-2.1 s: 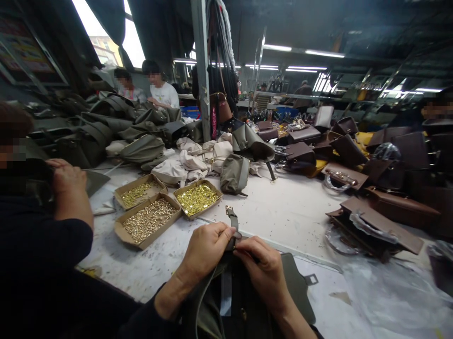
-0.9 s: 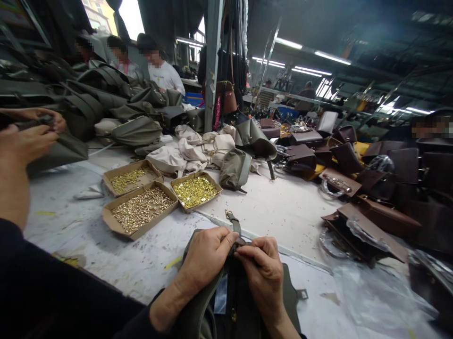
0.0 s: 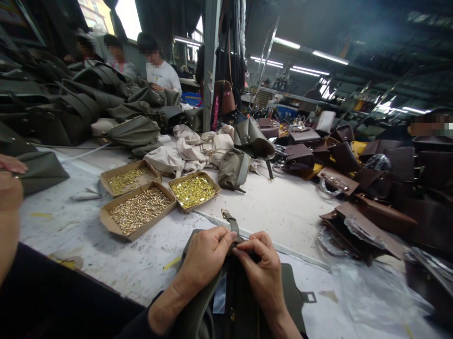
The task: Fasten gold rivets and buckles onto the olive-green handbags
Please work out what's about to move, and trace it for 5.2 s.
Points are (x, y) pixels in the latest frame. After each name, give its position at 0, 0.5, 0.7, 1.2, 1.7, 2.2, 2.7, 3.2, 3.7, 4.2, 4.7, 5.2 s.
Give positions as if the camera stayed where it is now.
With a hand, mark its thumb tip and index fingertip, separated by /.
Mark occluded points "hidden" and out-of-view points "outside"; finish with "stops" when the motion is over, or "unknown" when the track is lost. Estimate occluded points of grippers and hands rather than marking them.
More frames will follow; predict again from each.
olive-green handbag with buckle strap: (237, 297) (239, 296) (238, 297) (235, 304) (233, 303) (231, 300) (237, 303) (247, 307) (241, 296) (216, 266) (195, 259) (197, 257)
left hand: (233, 233)/(228, 251) (233, 233)/(232, 249) (235, 242)/(234, 245) (230, 241)/(228, 237) (232, 240)/(223, 232) (218, 234)/(217, 228) (219, 243)/(226, 235) (226, 248)/(233, 244) (227, 253)/(235, 248) (236, 270)/(236, 267) (240, 269)/(232, 270) (238, 266)/(229, 273)
right hand: (239, 250)/(238, 252) (237, 245)/(241, 241) (238, 244)/(239, 241) (239, 250)/(233, 244) (231, 258)/(226, 259) (235, 255)/(229, 255) (242, 246)/(239, 236) (243, 257)/(239, 264) (248, 264)/(243, 272) (220, 208)/(213, 205) (152, 209)/(157, 205) (154, 210)/(158, 208)

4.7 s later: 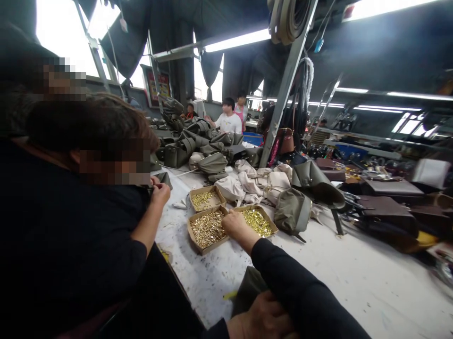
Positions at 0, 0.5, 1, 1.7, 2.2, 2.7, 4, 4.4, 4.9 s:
olive-green handbag with buckle strap: (255, 297) (253, 296) outside outside outside outside outside outside outside
small gold rivet: hidden hidden (240, 219) (304, 301) (294, 301) hidden hidden hidden hidden
left hand: outside/(298, 336) (304, 336)/outside (297, 325)/(303, 326) (293, 316)/(300, 318) (292, 320)/(296, 315) (290, 318)/(294, 318) stops
right hand: (221, 228)/(224, 225) (222, 229)/(225, 228) (239, 218)/(241, 221) (308, 295)/(304, 304) (296, 297)/(294, 305) (299, 306)/(291, 307) (296, 306)/(295, 309) stops

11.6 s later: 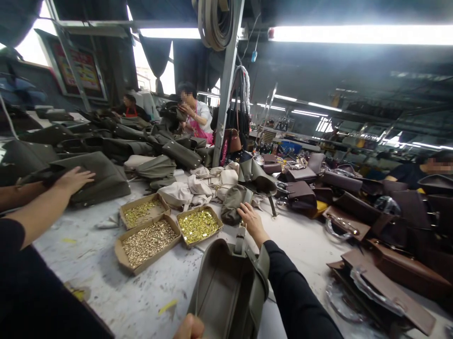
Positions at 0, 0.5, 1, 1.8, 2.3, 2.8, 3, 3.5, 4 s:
olive-green handbag with buckle strap: hidden hidden hidden outside (262, 332) outside outside outside outside
olive-green zippered inner pouch: (236, 203) (287, 170) (199, 290) (250, 304) outside outside (228, 327) (230, 305) (229, 312)
right hand: (245, 217)/(237, 210) (304, 182)/(300, 183) (259, 218)/(251, 214) (268, 259)/(250, 258) outside/(217, 337) outside (246, 314)/(232, 305) (240, 271)/(236, 266) (240, 267)/(237, 268)

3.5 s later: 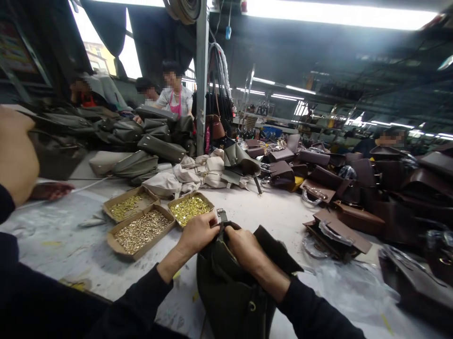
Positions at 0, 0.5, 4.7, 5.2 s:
left hand: (217, 227)/(215, 229) (221, 229)/(225, 225) unknown

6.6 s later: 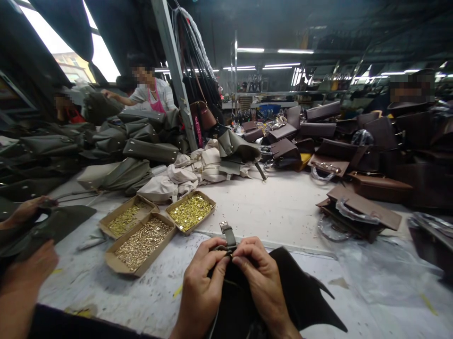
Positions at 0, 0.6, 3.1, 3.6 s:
left hand: (224, 257)/(231, 258) (224, 259)/(232, 259) outside/(12, 266) outside/(8, 267)

